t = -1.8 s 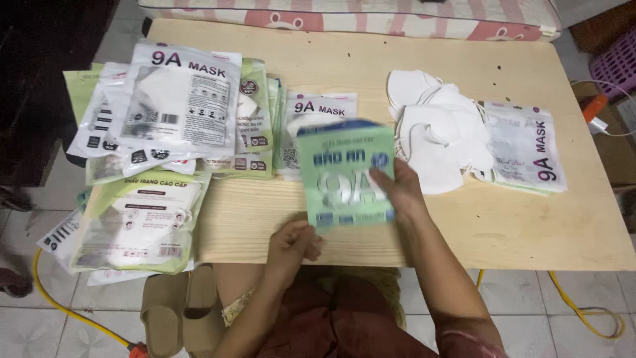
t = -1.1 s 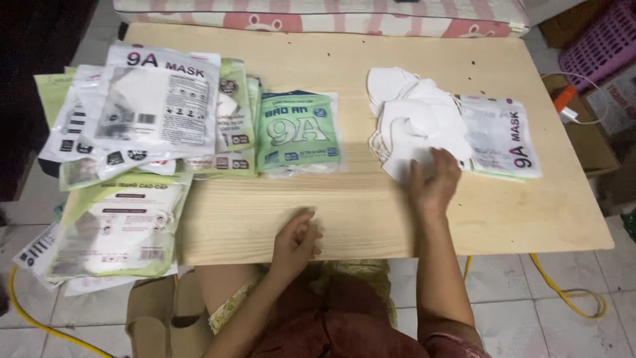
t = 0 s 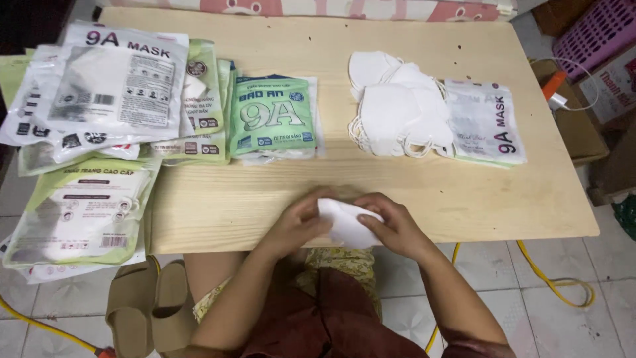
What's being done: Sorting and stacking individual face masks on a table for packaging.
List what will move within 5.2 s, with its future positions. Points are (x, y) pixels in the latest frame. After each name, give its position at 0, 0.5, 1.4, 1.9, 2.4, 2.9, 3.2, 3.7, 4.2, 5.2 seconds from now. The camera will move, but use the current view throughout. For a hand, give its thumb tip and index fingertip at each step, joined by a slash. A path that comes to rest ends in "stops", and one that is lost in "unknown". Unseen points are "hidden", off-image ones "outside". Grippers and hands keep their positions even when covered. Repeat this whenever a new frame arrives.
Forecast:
stack of white masks: (348, 221) (336, 191) (329, 201) (331, 199) (330, 212) (331, 209) (332, 208) (332, 199) (332, 200) (329, 213)
white folded mask: (396, 119) (385, 114) (346, 188) hidden hidden hidden hidden hidden hidden hidden
white folded mask: hidden hidden (386, 112) (386, 112) (386, 112) (386, 112) (386, 112) (380, 114) (382, 194) (328, 211)
left hand: (334, 227)/(332, 196) (317, 170)/(324, 161) (316, 167)/(327, 174) (315, 179)/(322, 184) (322, 182)/(331, 185) (319, 179)/(330, 189) (323, 181)/(331, 190) (314, 178)/(325, 178) (317, 181)/(327, 182) (321, 184)/(333, 189)
right hand: (360, 217)/(354, 199) (400, 107)/(417, 91) (372, 178)/(375, 177) (338, 200)/(337, 181) (335, 181)/(334, 176) (340, 178)/(339, 174) (338, 177)/(339, 172) (400, 114)/(409, 105) (388, 185)/(395, 162) (341, 179)/(344, 178)

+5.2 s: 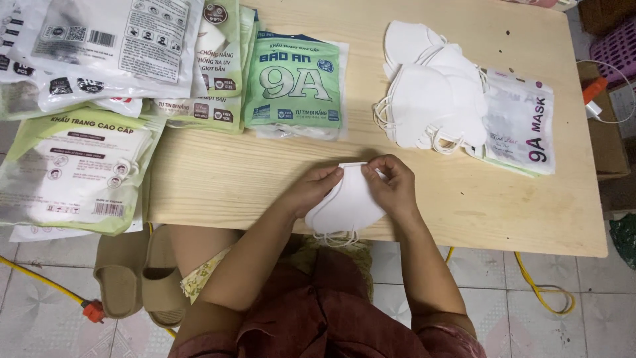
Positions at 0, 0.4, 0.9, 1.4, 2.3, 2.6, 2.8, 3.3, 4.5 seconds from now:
stack of white masks: (346, 202) (344, 204) (350, 190) (350, 186) (335, 190) (336, 192) (339, 196) (339, 206) (343, 200)
white folded mask: (422, 102) (422, 102) (417, 99) (448, 163) (412, 179) (409, 189) (418, 208) (355, 205) hidden
white folded mask: hidden hidden hidden hidden (395, 157) (395, 157) (395, 157) (395, 157) (436, 171)
left hand: (342, 170)/(354, 176) (347, 174)/(355, 184) (340, 163)/(350, 172) (335, 164)/(342, 167) (322, 165)/(328, 163) (327, 171)/(333, 171) (327, 172)/(333, 173) (330, 178)/(339, 178) (330, 177)/(336, 176)
right hand: (364, 168)/(369, 167) (360, 169)/(366, 168) (433, 100)/(458, 82) (463, 154)/(469, 135) (402, 168)/(409, 153) (412, 172)/(418, 161) (406, 197)/(408, 184) (356, 180)/(359, 172) (442, 166)/(450, 153)

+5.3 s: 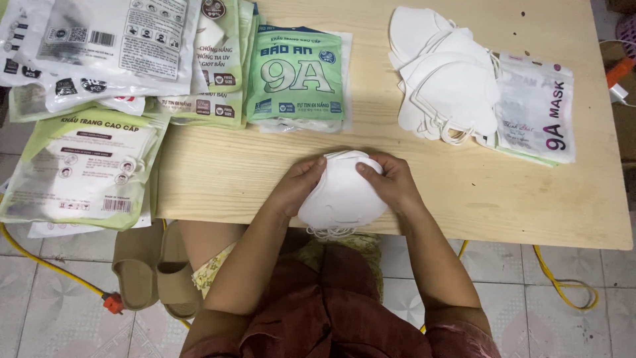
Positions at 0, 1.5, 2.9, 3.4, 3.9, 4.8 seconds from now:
small bunch of white masks: (452, 92) (452, 92) (423, 127) (408, 145) (387, 146) (387, 146)
left hand: (323, 160)/(335, 168) (335, 169)/(343, 167) stops
right hand: (356, 165)/(357, 162) (355, 166)/(358, 161) (453, 145)/(453, 129) (423, 154)/(440, 136) stops

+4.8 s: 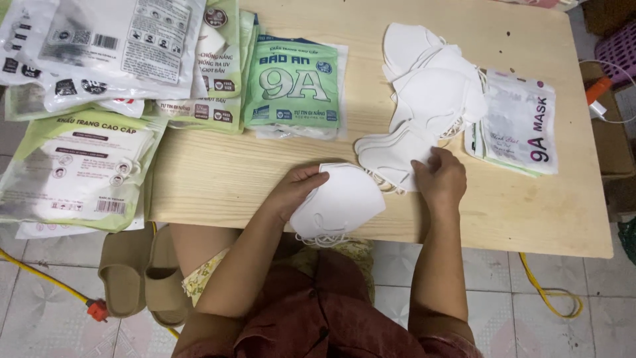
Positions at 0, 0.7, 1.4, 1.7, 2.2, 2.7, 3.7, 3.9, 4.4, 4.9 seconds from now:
white folded mask: (399, 156) (420, 159) (339, 205) hidden hidden hidden hidden hidden hidden hidden
white folded mask: hidden hidden (401, 159) (400, 159) (399, 158) (408, 163) (341, 202) hidden hidden hidden
white folded mask: hidden hidden hidden hidden hidden hidden (395, 152) (397, 151) (427, 154) (347, 200)
right hand: (415, 165)/(433, 152) (452, 160)/(461, 159) (358, 188)/(360, 184) (414, 165)/(433, 156) (412, 174)/(435, 158) (432, 164)/(439, 159) (405, 168)/(414, 157) (406, 167)/(431, 150) (457, 160)/(465, 159) (372, 189)/(374, 187)

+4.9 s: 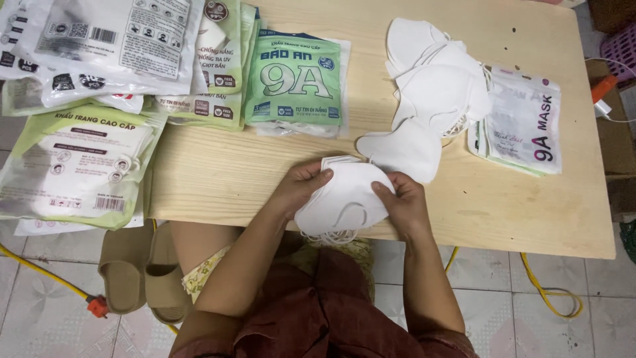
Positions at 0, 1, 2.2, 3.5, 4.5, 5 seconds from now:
stack of white masks: (342, 199) (345, 193) (343, 193) (347, 197) (371, 189) (375, 181)
small bunch of white masks: (400, 150) (400, 150) (400, 150) (400, 177) hidden hidden
white folded mask: (403, 151) (399, 150) (345, 194) hidden hidden hidden
white folded mask: hidden hidden hidden (444, 101) (446, 131) (403, 171)
left hand: (333, 172)/(338, 166) (326, 172)/(336, 165) (328, 168)/(334, 162) (330, 168)/(336, 163) (361, 159)/(365, 158) (369, 149)/(369, 146)
right hand: (375, 185)/(377, 183) (423, 157)/(435, 154) (414, 156)/(424, 149) (436, 153)/(448, 150) (485, 123)/(499, 116) (438, 149)/(443, 146)

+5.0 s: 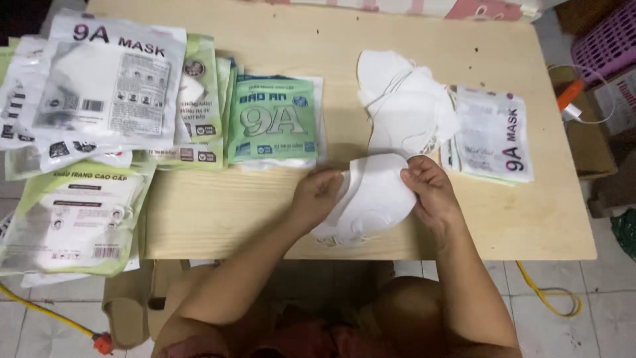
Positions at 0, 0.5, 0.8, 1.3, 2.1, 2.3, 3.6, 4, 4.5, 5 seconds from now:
stack of white masks: (348, 207) (346, 206) (335, 201) stops
white folded mask: (378, 192) (356, 205) (358, 185) (337, 200) hidden hidden hidden hidden hidden hidden
white folded mask: hidden hidden hidden (402, 118) (398, 122) (398, 131) (336, 190) hidden hidden hidden
white folded mask: hidden hidden hidden hidden hidden hidden (396, 120) (391, 122) (398, 113) (337, 189)
left hand: (339, 177)/(340, 174) (332, 180)/(342, 180) (318, 175)/(328, 172) (315, 174)/(326, 172) (311, 180)/(320, 179) (313, 176)/(322, 176) (309, 168)/(316, 169) (313, 176)/(318, 176) stops
right hand: (405, 171)/(410, 168) (381, 183)/(387, 181) (397, 166)/(403, 163) (361, 175)/(365, 171) (404, 116)/(418, 92) (422, 113)/(423, 106) (358, 169)/(359, 165) (402, 119)/(418, 101) (411, 118)/(422, 108) (349, 190)/(358, 176)

